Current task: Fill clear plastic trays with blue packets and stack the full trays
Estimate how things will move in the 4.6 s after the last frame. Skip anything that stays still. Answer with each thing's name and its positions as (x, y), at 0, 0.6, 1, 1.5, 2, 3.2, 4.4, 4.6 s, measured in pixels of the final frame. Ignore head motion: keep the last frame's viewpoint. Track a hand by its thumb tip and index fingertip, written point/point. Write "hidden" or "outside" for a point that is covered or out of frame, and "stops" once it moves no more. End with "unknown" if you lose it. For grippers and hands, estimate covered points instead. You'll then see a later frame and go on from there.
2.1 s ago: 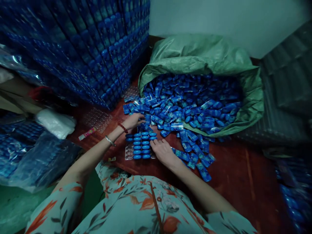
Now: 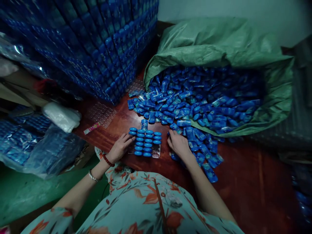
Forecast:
clear plastic tray filled with blue packets: (145, 144) (145, 144) (145, 144) (145, 144) (145, 142) (143, 143) (146, 143) (150, 140)
blue packet: hidden (176, 146) (159, 150) (154, 143) (154, 143) (161, 144) stops
blue packet: (144, 124) (145, 122) (143, 120) (123, 145) (131, 138) stops
blue packet: hidden hidden hidden hidden hidden (175, 135) (159, 147) (161, 144)
blue packet: hidden hidden hidden hidden hidden (133, 112) (133, 142) (137, 138)
left hand: (130, 142)/(138, 138) (145, 124)/(144, 118) (144, 123)/(143, 118) (119, 147)/(120, 143) (126, 146)/(134, 144) (130, 115)/(131, 114) (128, 149)/(134, 148) (133, 145)/(138, 145)
right hand: (169, 137)/(169, 133) (175, 143)/(176, 138) (165, 152)/(157, 146) (159, 149)/(152, 147) (159, 149)/(154, 145) (176, 134)/(177, 130) (162, 154)/(156, 152) (163, 151)/(158, 149)

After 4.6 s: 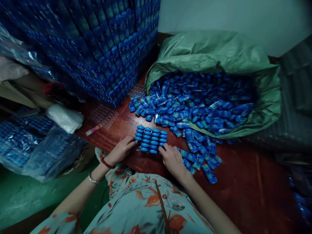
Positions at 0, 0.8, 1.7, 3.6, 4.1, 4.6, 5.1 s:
blue packet: hidden (173, 128) (162, 152) hidden hidden hidden hidden
left hand: (135, 145)/(139, 145) (162, 123)/(160, 118) (127, 150)/(129, 146) unknown
right hand: (164, 152)/(159, 150) (174, 131)/(176, 125) (167, 155)/(160, 152) unknown

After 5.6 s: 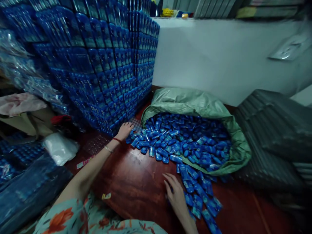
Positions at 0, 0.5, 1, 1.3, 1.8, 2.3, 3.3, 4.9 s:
clear plastic tray: (135, 125) (142, 168) (144, 166) (142, 166) (141, 165) (147, 169) (153, 172) (164, 180)
left hand: (130, 129)/(133, 130) (139, 186)/(142, 185) (153, 186)/(153, 179) (154, 187)/(152, 181) (153, 184)/(154, 180) (138, 172)/(130, 157) (148, 180)/(147, 165) (148, 188)/(147, 171)
right hand: (167, 181)/(162, 175) (158, 173)/(156, 171) (152, 178)/(153, 178) (152, 179)/(152, 180) (154, 178)/(152, 179) (164, 168)/(162, 165) (149, 175)/(147, 177) (151, 184)/(147, 182)

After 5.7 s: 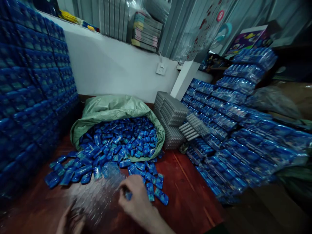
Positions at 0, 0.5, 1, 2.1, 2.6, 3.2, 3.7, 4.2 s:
clear plastic tray: hidden hidden (97, 205) (82, 226) (77, 229) stops
spare clear plastic tray: (107, 182) (214, 114) (202, 127) hidden hidden hidden hidden hidden
blue packet: hidden hidden hidden hidden (97, 173) (98, 169) (94, 180) (80, 195)
blue packet: hidden hidden hidden hidden (106, 174) (107, 171) (110, 175) (111, 180)
right hand: (123, 192)/(119, 191) (220, 121)/(217, 119) (209, 141)/(208, 134) (110, 170)/(109, 164) (125, 177)/(123, 173) (111, 180)/(103, 176) (115, 185)/(109, 179) (114, 181)/(113, 176)

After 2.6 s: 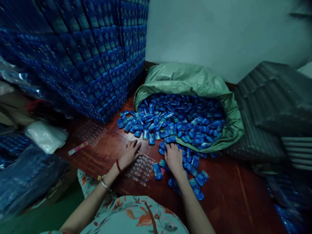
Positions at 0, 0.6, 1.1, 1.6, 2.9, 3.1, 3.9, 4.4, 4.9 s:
blue packet: (146, 135) (146, 132) (143, 138) (134, 143) hidden hidden (138, 147) stops
blue packet: (152, 138) (153, 137) (154, 142) (155, 146) hidden hidden (146, 149) stops
blue packet: hidden hidden hidden hidden hidden hidden (164, 148) (134, 154) (136, 152)
blue packet: hidden hidden hidden hidden hidden hidden (181, 162) (149, 154) (148, 153)
left hand: (141, 153)/(141, 143) (147, 137)/(150, 127) (146, 143)/(145, 137) (133, 143)/(132, 138) (133, 155)/(140, 153) (133, 151)/(139, 148) (163, 154)/(166, 146) (126, 160)/(129, 152) (133, 157)/(140, 153)
right hand: (167, 151)/(166, 146) (155, 146)/(149, 139) (157, 151)/(154, 144) (159, 148)/(158, 144) (146, 155)/(140, 154) (143, 151)/(139, 149) (181, 164)/(179, 157) (150, 158)/(147, 153) (142, 156)/(138, 153)

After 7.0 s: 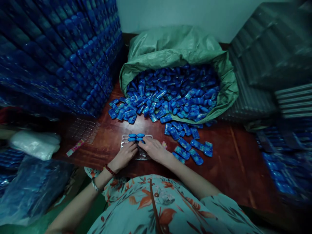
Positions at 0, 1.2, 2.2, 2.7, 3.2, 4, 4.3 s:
blue packet: (142, 142) (141, 136) stops
blue packet: hidden (166, 119) (133, 142) (134, 140) stops
blue packet: hidden (174, 142) (140, 141) stops
blue packet: hidden hidden hidden (173, 161) (175, 160) (132, 144) (133, 144)
blue packet: hidden hidden hidden hidden (181, 153) (141, 143) (141, 143)
left hand: (138, 151)/(139, 151) (169, 129)/(170, 122) (129, 146)/(135, 141) (130, 155)/(137, 147) (171, 159)/(173, 156) (127, 148)/(133, 143) (128, 148)/(134, 144)
right hand: (144, 145)/(140, 145) (174, 145)/(175, 136) (147, 144)/(140, 141) (175, 153)/(168, 146) (184, 157)/(183, 154) (145, 145)/(142, 146) (145, 145)/(143, 146)

